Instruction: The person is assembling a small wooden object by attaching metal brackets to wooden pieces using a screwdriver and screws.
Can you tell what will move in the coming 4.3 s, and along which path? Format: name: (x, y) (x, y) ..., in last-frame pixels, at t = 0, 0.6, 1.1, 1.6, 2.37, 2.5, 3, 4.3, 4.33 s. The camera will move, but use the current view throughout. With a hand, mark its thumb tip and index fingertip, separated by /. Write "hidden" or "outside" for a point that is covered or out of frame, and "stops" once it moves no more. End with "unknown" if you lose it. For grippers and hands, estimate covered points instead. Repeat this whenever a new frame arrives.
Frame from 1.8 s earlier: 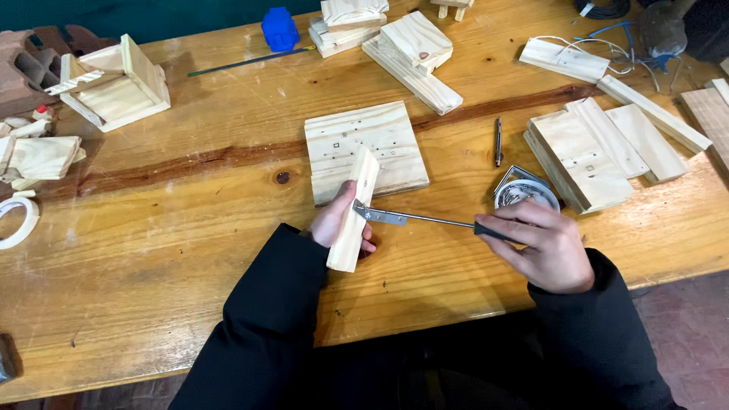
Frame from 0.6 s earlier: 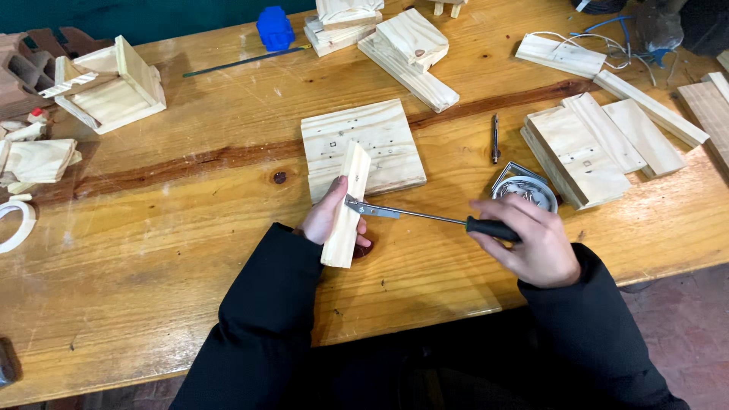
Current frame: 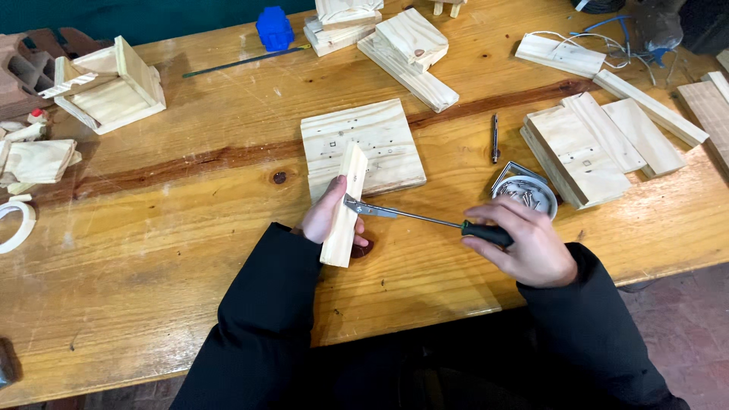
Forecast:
narrow pine plank: (344, 205) (343, 204) (345, 205) (345, 203) (346, 203) (344, 205) (343, 201) (360, 212) (361, 212)
black and green screwdriver: (456, 225) (455, 227) (458, 226) (457, 226) (458, 224) (455, 227) (474, 198) (466, 191) (466, 191)
left hand: (344, 175)/(352, 177) (343, 176)/(352, 176) (351, 182)/(352, 173) (351, 180)/(351, 172) (352, 182)/(352, 170) (351, 186)/(351, 173) (346, 185)/(345, 173) (369, 194)/(367, 177) (369, 194)/(367, 177)
right hand: (466, 237)/(465, 214) (471, 234)/(462, 223) (471, 232)/(467, 217) (470, 232)/(466, 217) (471, 235)/(470, 218) (470, 236)/(465, 219) (481, 215)/(486, 199) (390, 220)/(388, 222) (400, 218)/(398, 218)

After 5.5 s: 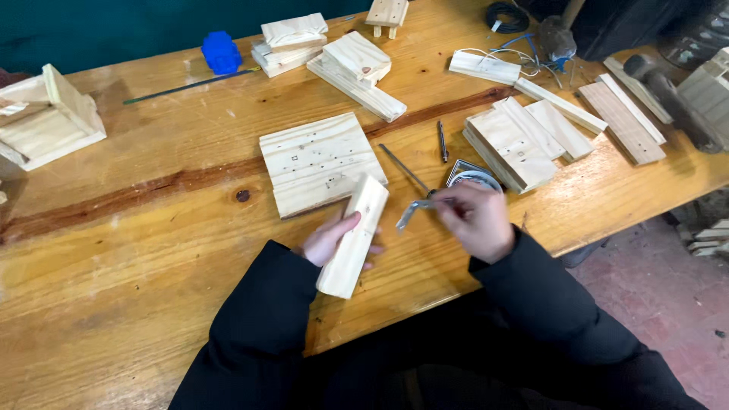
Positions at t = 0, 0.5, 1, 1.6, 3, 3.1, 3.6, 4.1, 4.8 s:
narrow pine plank: (354, 236) (377, 250) (391, 246) (391, 246) (394, 231) (401, 225) (531, 133) stops
metal L-bracket: (415, 206) (489, 178) (470, 149) (460, 153) (462, 160) stops
square pine board with holes: (322, 163) (322, 163) (322, 163) (322, 163) (322, 163) (322, 163) (328, 162) (338, 179) (353, 203)
left hand: (361, 214)/(362, 209) (381, 227)/(382, 207) (434, 178)/(429, 170) (446, 172)/(443, 173) (389, 249)/(381, 209) (391, 242)/(391, 199) (386, 223)/(357, 182) (405, 252)/(373, 199) (420, 282)/(387, 226)
right hand: (437, 204)/(432, 198) (507, 184)/(508, 177) (491, 148)/(490, 146) (483, 153)/(480, 154) (436, 242)/(416, 202) (445, 242)/(432, 198) (536, 180)/(574, 152) (525, 180)/(555, 154) (522, 171)/(561, 145)

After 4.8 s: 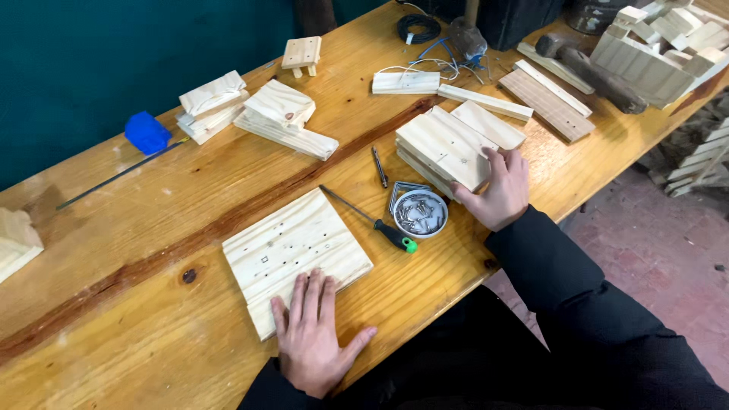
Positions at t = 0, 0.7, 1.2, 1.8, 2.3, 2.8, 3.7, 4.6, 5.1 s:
narrow pine plank: (451, 146) (450, 161) stops
left hand: (376, 328)/(330, 278) (329, 336)/(298, 321) (337, 357)/(305, 340) (338, 373)/(301, 353) (341, 379)/(301, 357) (343, 380)/(303, 355) (337, 361)/(300, 343) (337, 336)/(293, 315) (330, 407)/(282, 371)
right hand: (454, 185)/(484, 150) (348, 306)/(348, 280) (354, 324)/(345, 287) (357, 340)/(347, 307) (359, 341)/(346, 304) (359, 340)/(351, 304) (364, 325)/(360, 291) (349, 302)/(357, 264) (391, 350)/(373, 311)

